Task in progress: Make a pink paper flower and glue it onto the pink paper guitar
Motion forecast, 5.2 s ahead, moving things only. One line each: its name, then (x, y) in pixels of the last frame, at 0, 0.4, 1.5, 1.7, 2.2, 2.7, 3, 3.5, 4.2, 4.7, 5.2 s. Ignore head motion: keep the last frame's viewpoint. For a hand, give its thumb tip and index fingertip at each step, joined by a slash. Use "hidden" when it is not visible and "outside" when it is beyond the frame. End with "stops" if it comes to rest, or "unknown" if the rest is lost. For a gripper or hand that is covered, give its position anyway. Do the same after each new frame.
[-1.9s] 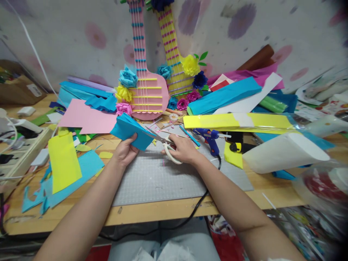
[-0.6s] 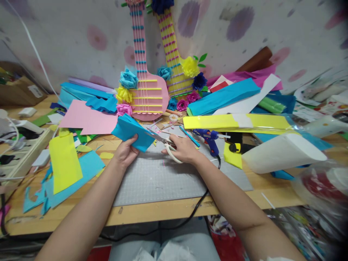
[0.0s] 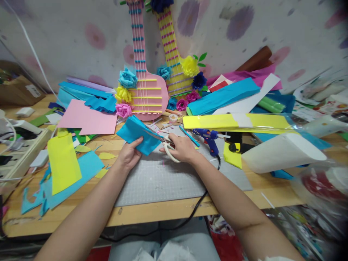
folded blue paper stack: (139, 136) (139, 136) (143, 139) (143, 139) (144, 139) (145, 140) (145, 140) (145, 140) (148, 142) (148, 142) (142, 139)
left hand: (144, 137)/(142, 129) (144, 137)/(143, 130) (149, 140)/(146, 134) (149, 140)/(146, 134) (150, 140)/(148, 134) (152, 141)/(150, 135) (151, 141)/(150, 135) (151, 141)/(150, 136) (155, 143)/(152, 137) (154, 143)/(152, 137) (145, 142)/(145, 136)
right hand: (160, 148)/(169, 144) (160, 147)/(169, 144) (165, 152)/(168, 148) (167, 149)/(170, 149) (165, 146)/(168, 146) (164, 144)/(167, 145) (164, 144)/(168, 146) (164, 145)/(167, 146) (164, 143)/(168, 143) (165, 140)/(167, 140) (171, 140)/(174, 141)

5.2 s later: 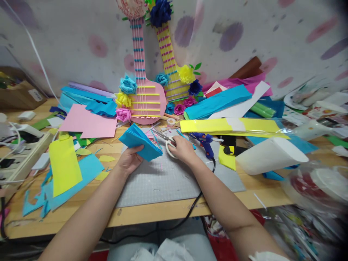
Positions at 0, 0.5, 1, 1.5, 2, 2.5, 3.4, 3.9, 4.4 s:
folded blue paper stack: (141, 142) (146, 145) (152, 152) (145, 148) (149, 150) (149, 150) (138, 141) (135, 138) (134, 138)
left hand: (144, 145)/(144, 139) (151, 149)/(148, 140) (152, 155)/(155, 148) (150, 152)/(150, 143) (151, 154)/(153, 145) (152, 155)/(153, 144) (143, 143)/(142, 137) (141, 143)/(136, 134) (139, 141)/(135, 131)
right hand: (168, 144)/(172, 144) (165, 143)/(166, 136) (159, 153)/(157, 146) (167, 142)/(168, 144) (162, 142)/(157, 141) (158, 143)/(157, 136) (172, 136)/(172, 132) stops

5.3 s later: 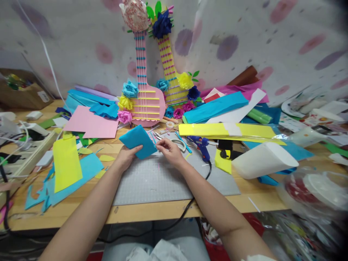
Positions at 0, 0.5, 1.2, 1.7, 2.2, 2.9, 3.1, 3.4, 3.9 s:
folded blue paper stack: (138, 141) (136, 140) (135, 146) (136, 150) (134, 151) (135, 151) (136, 151) (137, 152) (141, 154)
left hand: (143, 145)/(142, 139) (141, 143)/(139, 138) (140, 146)/(145, 142) (140, 147)/(146, 142) (137, 147)/(141, 145) (139, 150)/(142, 146) (140, 149)/(143, 146) (142, 150)/(145, 146) (146, 152)/(151, 149)
right hand: (156, 147)/(156, 146) (160, 147)/(157, 147) (168, 141)/(164, 142) (169, 140)/(166, 142) (173, 138)/(171, 137) (159, 147)/(157, 145) (158, 150)/(152, 148) (158, 152)/(150, 149) (158, 150)/(153, 146)

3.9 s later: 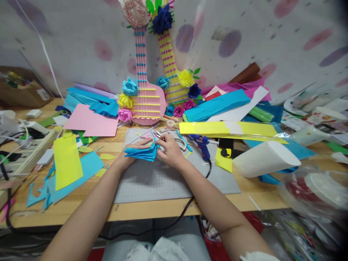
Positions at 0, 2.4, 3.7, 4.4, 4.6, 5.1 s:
folded blue paper stack: (141, 152) (137, 148) (142, 162) (138, 147) (136, 145) (131, 140)
left hand: (146, 151)/(151, 147) (140, 144)/(147, 143) (137, 136)/(150, 148) (135, 143)/(138, 142) (132, 143)/(133, 141) (129, 140)/(128, 135)
right hand: (158, 149)/(154, 145) (157, 146)/(155, 142) (161, 146)/(157, 150) (171, 146)/(174, 141) (169, 146)/(172, 143) (166, 149)/(165, 144)

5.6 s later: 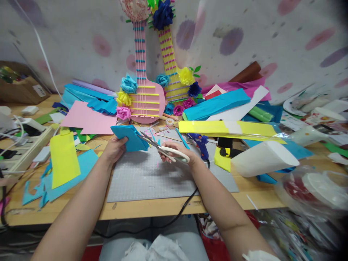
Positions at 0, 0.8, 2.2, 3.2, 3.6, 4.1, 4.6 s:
folded blue paper stack: (130, 138) (132, 151) (140, 142) (144, 144) (145, 149) (139, 144) (139, 143)
white-handled scissors: (162, 149) (165, 159) (158, 145) (164, 135) (161, 137) (156, 143) (154, 143)
left hand: (128, 138)/(129, 133) (130, 151)/(131, 149) (139, 143)/(141, 138) (144, 141)/(144, 139) (143, 137)/(143, 137) (134, 134)/(134, 132) (134, 134)/(135, 132)
right hand: (165, 155)/(163, 153) (173, 168)/(162, 158) (163, 148)/(159, 149) (152, 142)/(158, 139) (153, 146)/(158, 142) (150, 153)/(160, 146) (147, 152)/(158, 147)

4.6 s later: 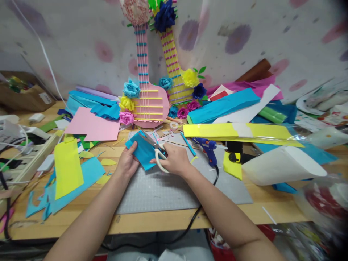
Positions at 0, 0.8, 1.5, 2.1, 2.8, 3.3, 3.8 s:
folded blue paper stack: (142, 150) (142, 150) (148, 154) (154, 160) (153, 154) stops
white-handled scissors: (158, 149) (158, 150) (166, 144) (166, 141) (169, 148) stops
left hand: (138, 141)/(139, 138) (136, 140)/(138, 138) (144, 142)/(144, 141) (155, 148)/(157, 140) (153, 143)/(148, 140) stops
right hand: (151, 159)/(163, 153) (151, 161)/(162, 155) (154, 152)/(161, 146) (158, 152)/(163, 147) (163, 159)/(173, 150) (162, 162)/(172, 155) (162, 159)/(173, 155)

